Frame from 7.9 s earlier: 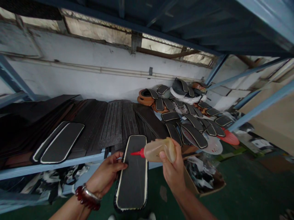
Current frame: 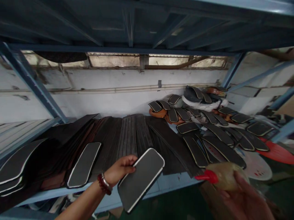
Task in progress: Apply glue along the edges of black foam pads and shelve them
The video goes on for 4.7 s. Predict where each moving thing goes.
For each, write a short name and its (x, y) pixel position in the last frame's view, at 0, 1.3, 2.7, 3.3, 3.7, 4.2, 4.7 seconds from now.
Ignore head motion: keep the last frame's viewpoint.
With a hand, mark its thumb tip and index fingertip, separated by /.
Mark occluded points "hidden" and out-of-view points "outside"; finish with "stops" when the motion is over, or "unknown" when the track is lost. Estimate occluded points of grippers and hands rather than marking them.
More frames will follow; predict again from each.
glue squeeze bottle with red nozzle: hidden (216, 162) (218, 160) (217, 160) (223, 166) (230, 175) (232, 165)
black foam pad with white edge: (141, 179) (147, 197) (150, 197) (152, 195) (153, 192) (155, 186) (162, 180)
left hand: (136, 171)/(137, 167) (150, 186)/(156, 190) (153, 184)/(157, 189) (155, 182)/(160, 186) (154, 177)/(160, 181) (155, 173)/(157, 174) (161, 173)/(161, 168)

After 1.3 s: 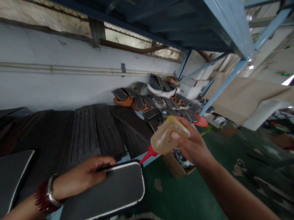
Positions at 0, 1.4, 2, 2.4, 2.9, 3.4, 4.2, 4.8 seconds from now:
glue squeeze bottle with red nozzle: (167, 136) (169, 135) (168, 134) (172, 139) (177, 143) (178, 136) (180, 137) (174, 146)
black foam pad with white edge: (107, 191) (109, 190) (112, 186) (114, 182) (116, 176) (124, 167) (125, 169) (126, 170)
left hand: (110, 179)/(117, 180) (113, 176)/(118, 178) (115, 172)/(121, 174) (115, 167)/(121, 169) (116, 164)/(119, 163) (122, 162)/(123, 156) (124, 162)/(126, 155) (127, 159)/(126, 152)
right hand: (171, 133)/(170, 121) (175, 130)/(172, 123) (174, 130)/(172, 124) (178, 133)/(175, 130) (184, 138)/(179, 134) (186, 132)/(183, 132) (187, 133)/(184, 133) (182, 142)/(179, 141)

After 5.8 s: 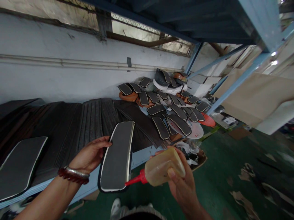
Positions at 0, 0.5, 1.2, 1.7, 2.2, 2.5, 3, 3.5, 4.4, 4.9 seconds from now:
glue squeeze bottle with red nozzle: (163, 167) (177, 150) (169, 160) (163, 156) (172, 152) (175, 153) (175, 157) (173, 141) (178, 142) (176, 148)
black foam pad with white edge: (120, 157) (119, 151) (120, 149) (118, 145) (107, 135) (108, 136) (108, 138) (110, 144) (118, 168) (120, 165)
right hand: (172, 169)/(173, 150) (185, 151)/(188, 139) (179, 163)/(179, 147) (172, 153)/(169, 146) (179, 149)/(177, 147) (180, 151)/(177, 149) (180, 155)/(177, 153) (181, 138)/(177, 136) (187, 139)/(183, 138) (184, 146)/(183, 142)

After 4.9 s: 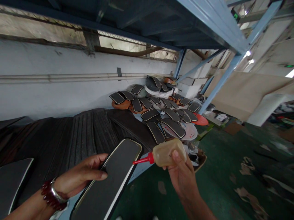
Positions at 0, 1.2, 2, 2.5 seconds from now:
glue squeeze bottle with red nozzle: (167, 153) (152, 178) (154, 138) (157, 147)
black foam pad with white edge: (109, 181) (106, 172) (124, 178) (123, 176)
left hand: (109, 179)/(118, 166) (110, 160)/(112, 154) (124, 172)/(125, 162) (123, 170)/(124, 159)
right hand: (174, 151)/(173, 147) (159, 180)/(162, 159) (157, 136)/(161, 130) (161, 149)/(165, 135)

